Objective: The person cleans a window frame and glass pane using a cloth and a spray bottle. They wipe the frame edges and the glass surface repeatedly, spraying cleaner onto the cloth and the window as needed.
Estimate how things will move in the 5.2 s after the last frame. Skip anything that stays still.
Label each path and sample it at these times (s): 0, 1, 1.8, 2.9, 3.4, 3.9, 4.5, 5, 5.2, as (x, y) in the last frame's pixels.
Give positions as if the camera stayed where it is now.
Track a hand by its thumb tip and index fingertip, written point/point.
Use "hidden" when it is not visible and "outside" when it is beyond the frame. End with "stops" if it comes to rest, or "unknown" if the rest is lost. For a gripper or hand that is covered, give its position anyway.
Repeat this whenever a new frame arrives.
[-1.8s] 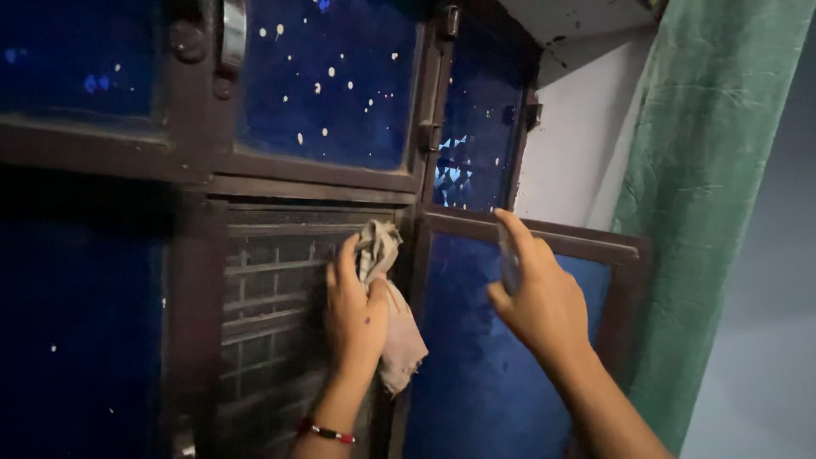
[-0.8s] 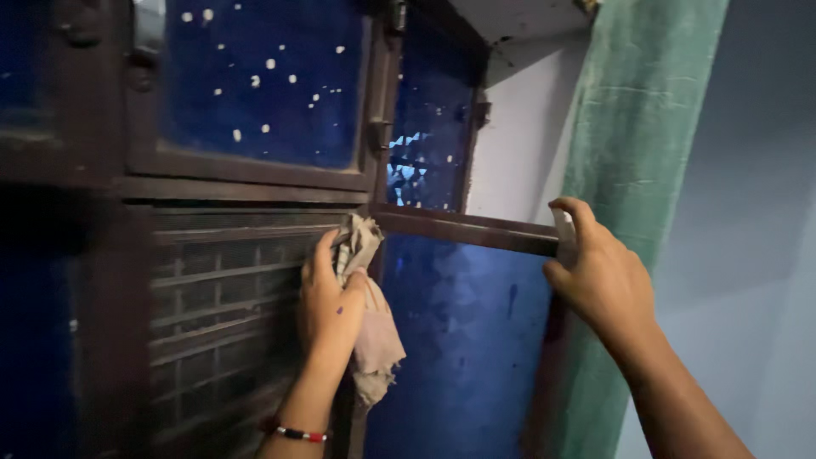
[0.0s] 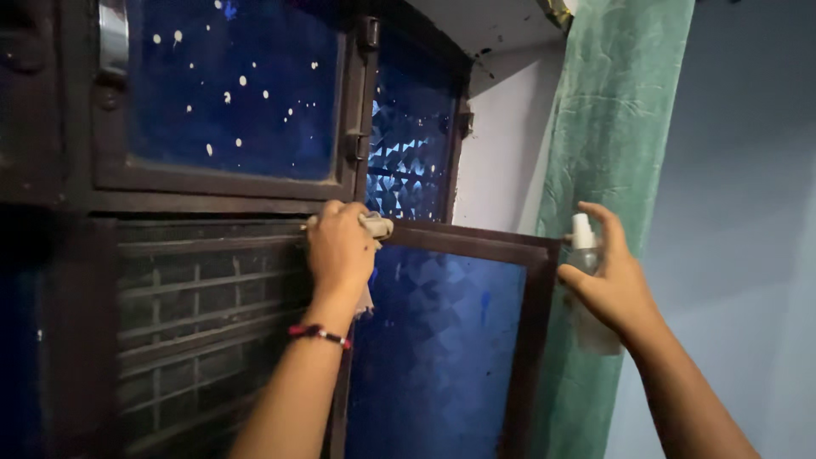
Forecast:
beige cleaning cloth: (371, 242) (484, 296) (546, 323) (395, 268) (546, 280) (363, 270) (350, 278) (403, 254) (437, 284)
clear spray bottle with white nozzle: (590, 291) (572, 301) (567, 303) (570, 314) (572, 315) (574, 321) (569, 320) (574, 328) (569, 327)
left hand: (365, 226)/(367, 212) (485, 224)/(481, 226) (537, 231)/(536, 236) (375, 203)/(381, 203) (550, 232)/(560, 227) (340, 214)/(346, 210) (442, 215)/(447, 218) (396, 198)/(396, 201) (443, 209)/(445, 215)
right hand: (563, 271)/(583, 206) (550, 277)/(545, 241) (540, 275)/(542, 241) (571, 270)/(558, 257) (576, 272)/(560, 273) (572, 275)/(558, 275) (566, 277)/(558, 283) (560, 283)/(551, 280) (561, 280)/(547, 274)

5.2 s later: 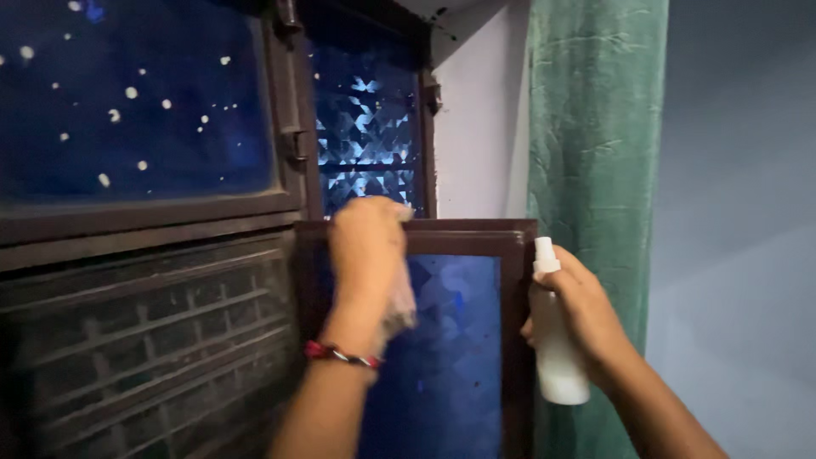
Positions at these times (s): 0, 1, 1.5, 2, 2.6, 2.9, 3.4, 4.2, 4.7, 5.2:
beige cleaning cloth: (403, 293) (457, 286) (451, 312) (309, 312) (407, 321) (302, 312) (506, 335) (481, 326) (320, 303) (517, 331)
clear spray bottle with white nozzle: (556, 326) (545, 330) (550, 336) (568, 296) (568, 299) (569, 302) (562, 301) stops
left hand: (398, 206)/(402, 213) (497, 207)/(515, 192) (503, 230)/(496, 229) (323, 227)/(320, 226) (435, 233)/(413, 240) (331, 228)/(308, 233) (539, 225)/(519, 226) (513, 218)/(485, 229) (345, 212)/(326, 221) (557, 226)/(544, 221)
right hand: (540, 273)/(526, 266) (532, 275)/(517, 274) (524, 264)/(510, 278) (522, 240)/(531, 246) (523, 252)/(532, 255) (524, 251)/(529, 252) (523, 255)/(525, 248) (520, 260)/(524, 250) (521, 265)/(528, 246) (523, 265)/(528, 255)

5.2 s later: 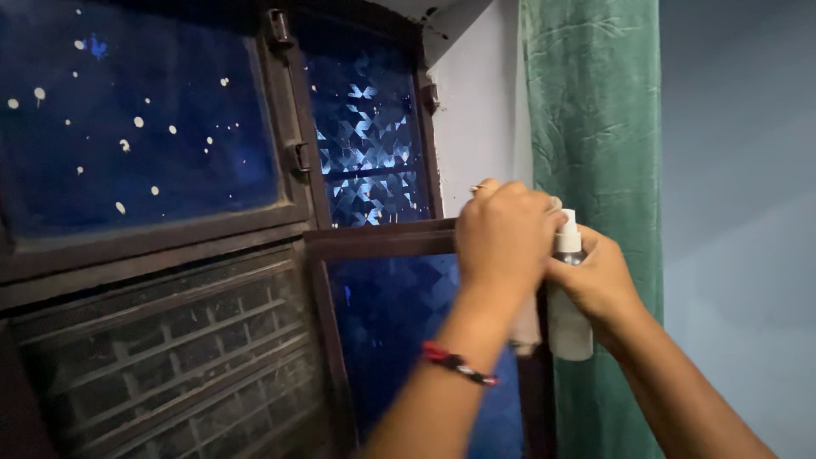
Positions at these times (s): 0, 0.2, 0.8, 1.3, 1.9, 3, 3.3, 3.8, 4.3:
beige cleaning cloth: (528, 321) (462, 306) (544, 324) (511, 303) (306, 306) (535, 316) (465, 313) (410, 309) (337, 319)
left hand: (559, 215)/(546, 210) (505, 234)/(501, 218) (541, 212)/(539, 215) (511, 198)/(508, 191) (313, 239)/(350, 221) (524, 230)/(531, 203) (463, 216)/(468, 217) (425, 215)/(426, 217) (346, 226)/(348, 225)
right hand: (530, 256)/(534, 245) (527, 259)/(532, 245) (535, 255)/(536, 243) (531, 251)/(536, 238) (539, 251)/(545, 234) (537, 246)/(537, 231) (536, 255)/(539, 238) (534, 253)/(540, 235) (539, 252)/(553, 233)

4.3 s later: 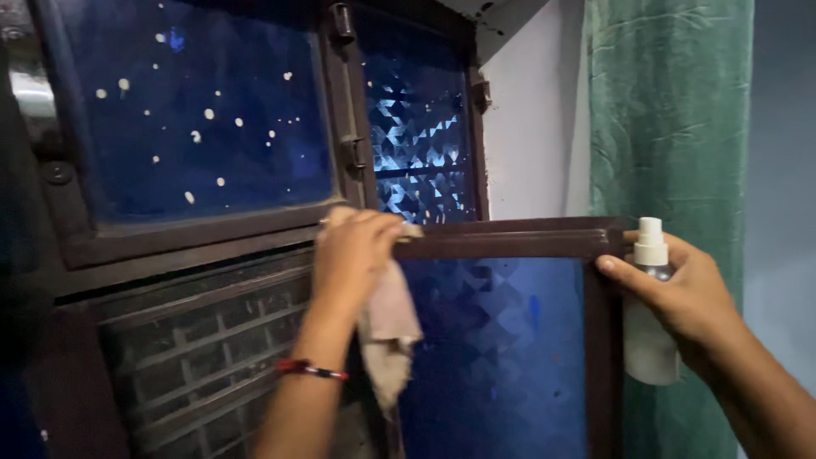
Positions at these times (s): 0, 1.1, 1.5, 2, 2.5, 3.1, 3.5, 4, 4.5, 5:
beige cleaning cloth: (389, 316) (428, 334) (575, 355) (438, 350) (437, 351) (430, 354) (416, 362) (448, 330) (461, 328) (540, 292)
clear spray bottle with white nozzle: (650, 310) (656, 309) (653, 305) (632, 395) (584, 383) (570, 326) (464, 301) (670, 340) (659, 346) (658, 338)
left hand: (403, 224)/(404, 223) (379, 269)/(382, 241) (559, 283)/(562, 254) (408, 276)/(407, 254) (407, 281)/(404, 256) (406, 280)/(405, 256) (374, 293)/(366, 264) (412, 270)/(404, 235) (425, 272)/(430, 241) (612, 276)/(611, 234)
right hand: (605, 263)/(618, 243) (610, 262)/(614, 246) (612, 258)/(624, 234) (670, 370)/(611, 303) (574, 358)/(590, 285) (542, 302)/(579, 258) (448, 294)/(465, 253) (630, 298)/(694, 264) (623, 273)/(632, 258) (614, 258)/(600, 243)

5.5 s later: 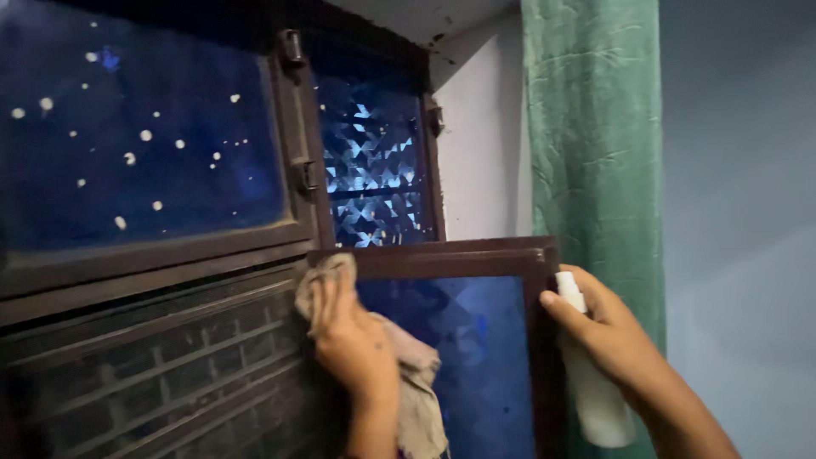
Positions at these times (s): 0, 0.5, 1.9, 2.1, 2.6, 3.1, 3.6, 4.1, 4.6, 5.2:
beige cleaning cloth: (405, 363) (520, 354) (434, 350) (521, 349) (362, 359) (420, 358) (382, 364) (404, 354) (331, 397) (351, 394)
clear spray bottle with white nozzle: (590, 365) (585, 373) (592, 373) (594, 368) (589, 322) (591, 316) (586, 318) (587, 323) (560, 316) (529, 377)
left hand: (350, 302)/(348, 270) (561, 266)/(569, 255) (457, 245)/(458, 251) (532, 252)/(533, 250) (322, 278)/(324, 258) (494, 293)/(497, 262) (421, 291)/(423, 258) (403, 272)/(421, 267) (296, 327)/(293, 297) (319, 346)/(319, 309)
right hand: (545, 294)/(537, 274) (535, 307)/(531, 284) (544, 306)/(541, 281) (548, 306)/(545, 287) (533, 276)/(538, 238) (532, 277)/(532, 241) (527, 285)/(528, 243) (527, 298)/(529, 239) (526, 289)/(550, 230) (491, 328)/(507, 306)

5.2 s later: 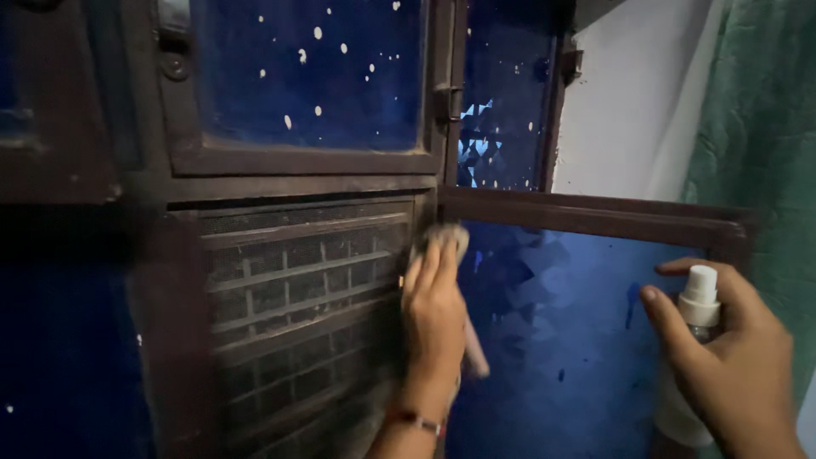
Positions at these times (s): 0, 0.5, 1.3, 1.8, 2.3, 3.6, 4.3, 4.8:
beige cleaning cloth: (467, 325) (464, 391) (470, 378) (442, 359) (431, 396) (424, 402) (441, 408) (465, 405)
clear spray bottle with white nozzle: (689, 360) (581, 387) (541, 358) (504, 365) (479, 308) (496, 327) (620, 356) (770, 356)
left hand: (440, 272)/(448, 235) (442, 334)/(434, 299) (440, 335)/(416, 308) (432, 366)/(419, 333) (393, 353)/(379, 331) (384, 361)/(369, 338) (409, 366)/(395, 343) (432, 351)/(419, 324)
right hand: (650, 296)/(675, 277) (615, 331)/(611, 298) (570, 310)/(569, 289) (538, 323)/(547, 284) (468, 335)/(483, 238) (487, 351)/(490, 285) (589, 368)/(621, 297) (724, 359)/(784, 289)

